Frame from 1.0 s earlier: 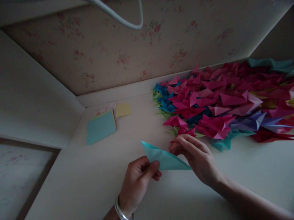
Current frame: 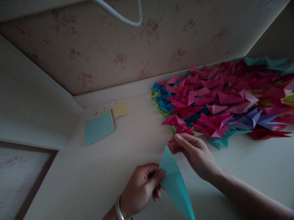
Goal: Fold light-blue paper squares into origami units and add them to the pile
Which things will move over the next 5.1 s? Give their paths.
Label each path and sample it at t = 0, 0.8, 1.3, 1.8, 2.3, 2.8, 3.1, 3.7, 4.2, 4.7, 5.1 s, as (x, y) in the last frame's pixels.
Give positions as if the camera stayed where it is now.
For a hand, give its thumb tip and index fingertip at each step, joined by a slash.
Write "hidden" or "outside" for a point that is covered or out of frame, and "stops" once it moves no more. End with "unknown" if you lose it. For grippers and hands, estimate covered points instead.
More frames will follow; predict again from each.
light-blue folded origami paper: (175, 180) (174, 183) (175, 184) (173, 185) (175, 186) (164, 180) (163, 179) (161, 178) stops
left hand: (167, 170)/(163, 187) (165, 167)/(171, 174) (165, 167)/(169, 164) (163, 169)/(172, 174) (163, 168)/(168, 178) (154, 159)/(157, 170) (150, 157)/(157, 167) (151, 156)/(155, 173) (151, 156)/(154, 172) (149, 156)/(153, 172) (147, 155)/(151, 171)
right hand: (175, 136)/(170, 143) (169, 152)/(163, 154) (170, 156)/(166, 160) (171, 165)/(166, 163) (171, 154)/(169, 162) (171, 168)/(163, 172) (172, 171)/(162, 175) (166, 180)/(156, 178) (168, 184)/(157, 178) (170, 182)/(157, 180) (169, 171)/(162, 177)

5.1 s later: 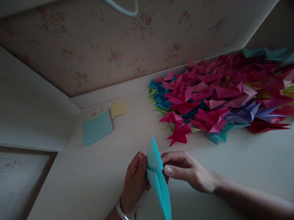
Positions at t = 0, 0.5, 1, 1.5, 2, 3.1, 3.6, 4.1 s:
light-blue folded origami paper: (157, 175) (158, 175) (157, 175) (155, 166) (162, 168) (164, 164) (164, 165) (163, 161)
left hand: (144, 153)/(149, 169) (145, 153)/(149, 169) (144, 153)/(148, 169) (140, 151)/(145, 164) (151, 154)/(158, 160) (154, 156)/(152, 148) (147, 153)/(149, 147) (144, 151)/(147, 150)
right hand: (165, 169)/(159, 175) (164, 176)/(154, 177) (164, 174)/(155, 176) (164, 164)/(159, 159) (163, 162)/(159, 143) (166, 148)/(160, 141) (164, 147)/(162, 152) (167, 145)/(165, 149)

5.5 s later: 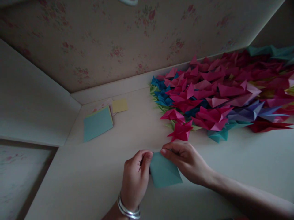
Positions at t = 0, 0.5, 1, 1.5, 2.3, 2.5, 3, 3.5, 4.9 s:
light-blue folded origami paper: (164, 169) (163, 167) (160, 167) (160, 151) (156, 148) (155, 148) (154, 151) (154, 158) (153, 156)
left hand: (150, 152)/(152, 159) (147, 148)/(151, 151) (152, 152)/(151, 165) (157, 163)/(154, 148) (151, 161)/(150, 145) (150, 160)/(148, 145) (149, 162)/(153, 146) (156, 162)/(160, 156) (152, 165)/(155, 159)
right hand: (161, 150)/(162, 159) (162, 150)/(162, 157) (160, 149)/(161, 157) (168, 140)/(162, 135) (166, 148)/(162, 145) (166, 147)/(160, 144) (163, 149)/(159, 146) (163, 160)/(156, 156) (163, 165)/(159, 159)

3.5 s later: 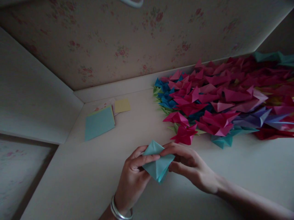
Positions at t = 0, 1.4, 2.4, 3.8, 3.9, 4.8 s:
left hand: (159, 165)/(164, 159) (155, 168)/(160, 163) (161, 163)/(166, 168) (157, 160)/(160, 147) (156, 159)/(159, 147) (164, 162)/(170, 164)
right hand: (167, 164)/(160, 159) (168, 169)/(164, 163) (170, 151)/(168, 156) (166, 152)/(166, 157) (165, 153)/(165, 157) (164, 155)/(163, 160)

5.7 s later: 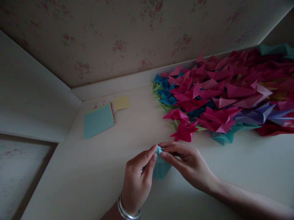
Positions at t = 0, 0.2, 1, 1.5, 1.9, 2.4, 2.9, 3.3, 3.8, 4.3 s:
light-blue folded origami paper: (161, 164) (161, 165) (162, 168) (164, 171) (165, 174) (162, 175) (155, 166) (154, 165) (157, 166) (158, 168)
left hand: (156, 156)/(160, 145) (156, 156)/(160, 146) (167, 163)/(167, 160) (158, 154)/(163, 164) (158, 155)/(160, 163) (156, 154)/(155, 165) (146, 149)/(147, 161) (146, 148)/(146, 160) (146, 149)/(147, 161) (148, 151)/(149, 162)
right hand: (161, 154)/(159, 157) (161, 154)/(158, 157) (160, 153)/(163, 151) (159, 154)/(162, 151) (159, 158)/(161, 153) (159, 163)/(158, 154) (163, 151)/(162, 153) (166, 151)/(165, 158) (167, 151)/(165, 153) (164, 152)/(160, 151)

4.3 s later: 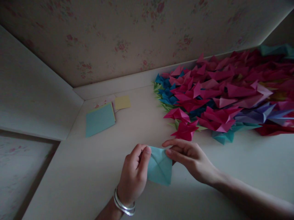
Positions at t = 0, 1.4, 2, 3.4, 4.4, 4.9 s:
light-blue folded origami paper: (159, 166) (161, 170) (156, 165) (164, 168) (160, 149) (158, 151)
left hand: (149, 149)/(150, 160) (153, 148)/(154, 158) (149, 144)/(148, 154) (154, 162)/(160, 164) (151, 150)/(155, 143) (154, 151)/(157, 152)
right hand: (165, 150)/(161, 149) (164, 151)/(156, 146) (172, 156)/(160, 140) (178, 156)/(174, 159) (160, 158)/(160, 144) (160, 159)/(160, 155)

